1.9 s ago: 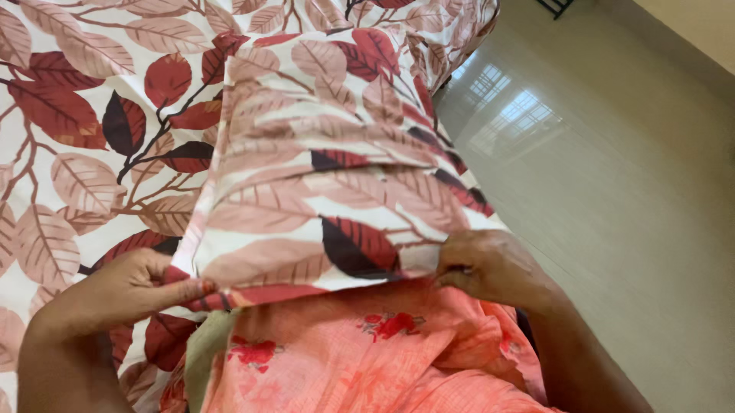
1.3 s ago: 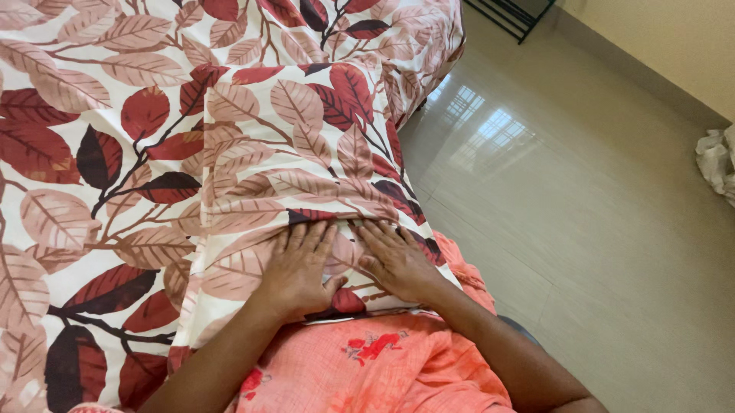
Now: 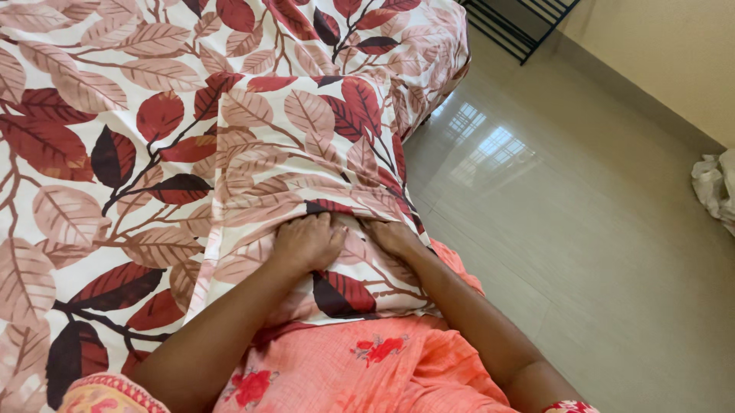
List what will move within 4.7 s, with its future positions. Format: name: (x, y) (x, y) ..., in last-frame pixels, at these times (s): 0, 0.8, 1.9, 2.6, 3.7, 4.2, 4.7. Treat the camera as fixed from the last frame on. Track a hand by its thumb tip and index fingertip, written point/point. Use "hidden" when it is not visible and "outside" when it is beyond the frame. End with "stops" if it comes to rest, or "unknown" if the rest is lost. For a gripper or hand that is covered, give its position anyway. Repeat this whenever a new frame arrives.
pillow in leaf-print pillowcase: (310, 193) (315, 191) (329, 188) (322, 193) (313, 199) (307, 200) (313, 202)
left hand: (345, 229)/(325, 221) (342, 218)/(321, 222) (316, 183)/(314, 182) (293, 205)/(293, 203) (287, 228)/(288, 222) (286, 226)/(279, 218) (269, 267)/(248, 248)
right hand: (367, 227)/(366, 220) (357, 207)/(356, 202) (368, 163)/(360, 158) (355, 193)/(353, 191) (351, 219)/(351, 217) (328, 244)/(327, 234) (390, 263)/(390, 253)

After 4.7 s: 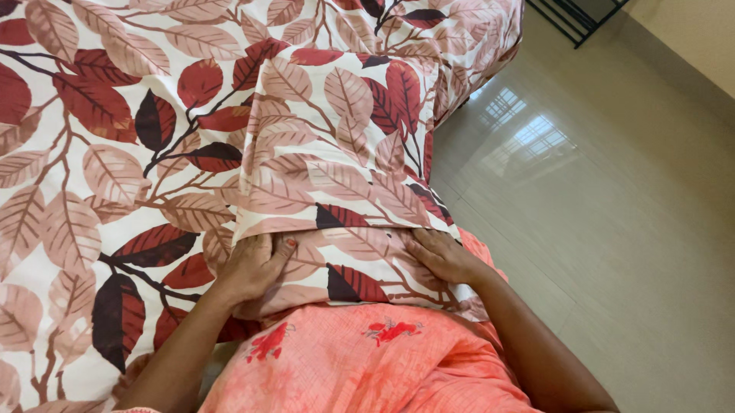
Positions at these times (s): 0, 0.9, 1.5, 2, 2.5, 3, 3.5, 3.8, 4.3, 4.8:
pillow in leaf-print pillowcase: (339, 178) (356, 158) (325, 186) (318, 156) (311, 161) (305, 160) (295, 134) (292, 146) (299, 154) (305, 157)
left hand: (293, 239)/(273, 219) (268, 170)/(249, 151) (230, 221)/(216, 206) (250, 161)/(216, 126) (311, 209)/(305, 198) (224, 168)/(234, 173) (245, 232)/(265, 241) (176, 191)/(162, 188) (249, 202)/(238, 187) (209, 222)/(205, 225)
right hand: (411, 245)/(411, 234) (472, 148)/(468, 145) (424, 162)/(419, 172) (419, 120)/(426, 104) (416, 142)/(425, 121) (400, 185)/(430, 157) (438, 130)/(460, 99) (400, 177)/(421, 166) (408, 165)/(388, 170) (395, 174)/(379, 186)

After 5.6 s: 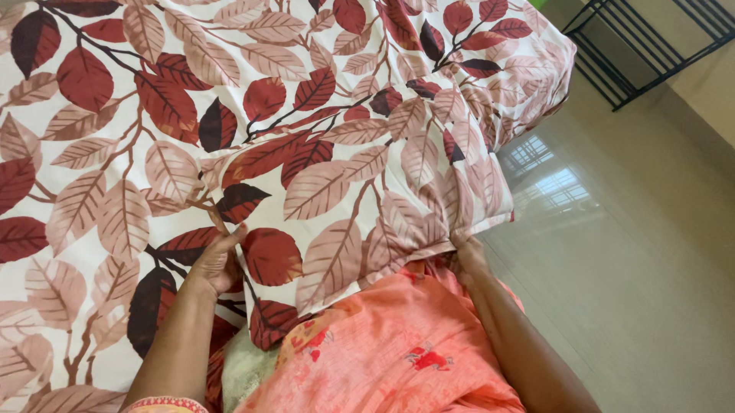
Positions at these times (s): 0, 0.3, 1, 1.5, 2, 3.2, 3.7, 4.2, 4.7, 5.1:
pillow in leaf-print pillowcase: (350, 201) (340, 216) (345, 231) (350, 251) (360, 251) (338, 215) (336, 216) (335, 234) stops
left hand: (246, 225)/(252, 222) (199, 212)/(186, 201) (198, 218)/(198, 226) (207, 242)/(146, 214) (276, 218)/(245, 188) (137, 254)/(138, 246) (186, 220)/(179, 236) (200, 224)/(155, 169) (345, 242)/(326, 204) (340, 215)/(319, 180)
right hand: (455, 233)/(450, 235) (441, 256)/(437, 272) (480, 229)/(508, 213) (500, 262)/(506, 257) (472, 211)/(473, 218) (506, 199)/(514, 185) (492, 224)/(491, 206) (494, 218)/(513, 193) (401, 215)/(415, 186) (386, 211)/(387, 201)

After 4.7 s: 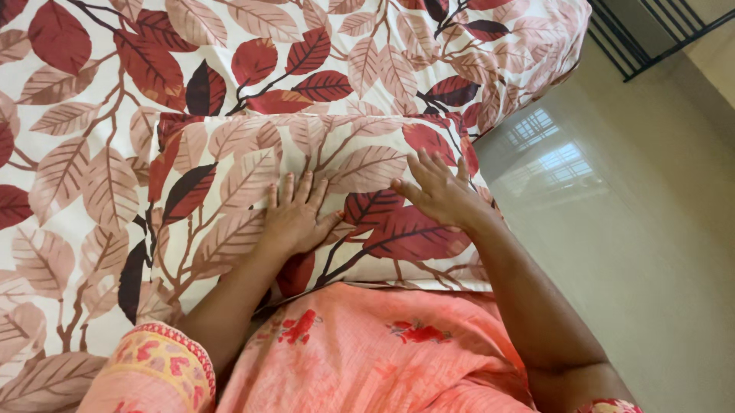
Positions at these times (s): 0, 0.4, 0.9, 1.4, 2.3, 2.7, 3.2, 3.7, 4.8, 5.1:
left hand: (341, 215)/(321, 177) (335, 188)/(314, 152) (343, 185)/(323, 153) (354, 204)/(333, 169) (415, 238)/(407, 186) (412, 243)/(402, 188) (372, 249)/(370, 193) (346, 219)/(324, 181) (260, 190)/(220, 164) (267, 165)/(229, 142)
right hand: (399, 187)/(413, 158) (383, 183)/(384, 174) (385, 169)/(395, 158) (392, 199)/(406, 188) (458, 200)/(446, 218) (465, 203)/(454, 223) (365, 258)/(365, 230) (348, 222)/(347, 204) (323, 219)/(317, 183) (324, 220)/(320, 183)

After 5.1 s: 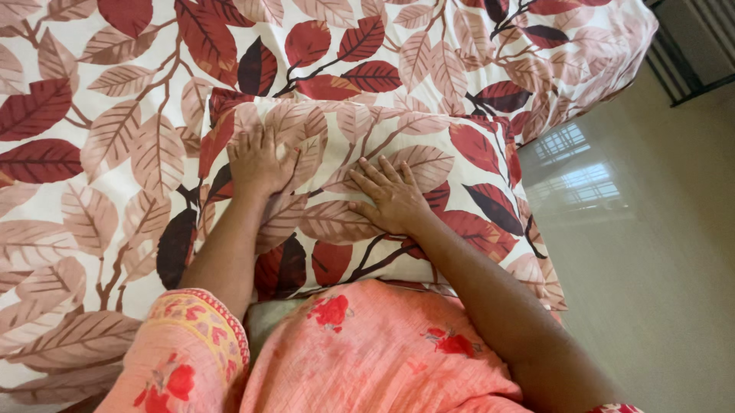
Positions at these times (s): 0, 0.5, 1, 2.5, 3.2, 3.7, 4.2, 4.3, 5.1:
pillow in leaf-print pillowcase: (362, 197) (362, 197) (362, 197) (362, 197) (362, 197) (362, 197) (362, 197) (362, 197) (377, 189)
left hand: (302, 145)/(267, 116) (334, 123)/(311, 89) (377, 149)/(373, 117) (435, 190)/(429, 164) (451, 194)/(438, 165) (475, 251)/(470, 194) (475, 288)/(490, 227) (476, 286)/(489, 224) (242, 150)/(217, 157)
right hand: (351, 207)/(352, 170) (351, 208)/(352, 172) (359, 193)/(359, 184) (449, 161)/(442, 165) (455, 183)/(454, 186) (479, 201)/(474, 211) (517, 200)/(492, 230) (493, 214)/(481, 238) (507, 191)/(493, 194)

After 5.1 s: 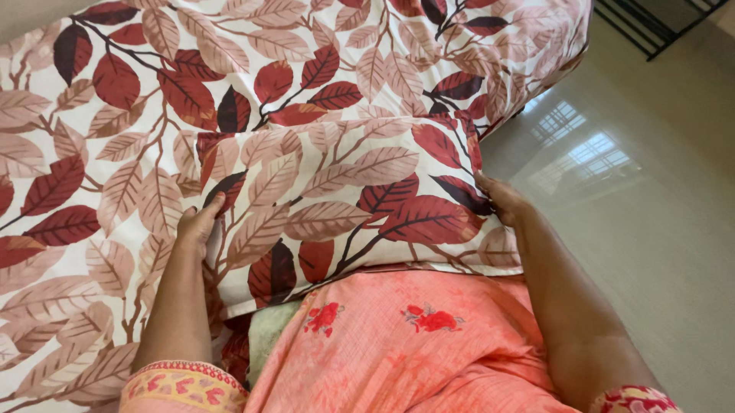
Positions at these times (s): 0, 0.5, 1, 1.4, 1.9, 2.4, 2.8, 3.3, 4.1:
pillow in leaf-print pillowcase: (350, 201) (308, 53) (349, 184) (337, 175) (324, 184) (320, 193) (324, 205) stops
left hand: (227, 197)/(209, 209) (132, 145)/(107, 122) (197, 214)/(201, 215) (212, 186)/(195, 186) (250, 193)/(215, 163) (373, 260)/(373, 245) (408, 230)/(400, 223) (401, 168)/(397, 167) (407, 170)/(403, 160)
right hand: (477, 172)/(468, 178) (553, 86)/(562, 87) (501, 174)/(489, 177) (475, 155)/(496, 125) (452, 182)/(468, 169) (453, 208)/(462, 196) (414, 180)/(407, 166) (416, 190)/(409, 181) (399, 187)/(395, 171)

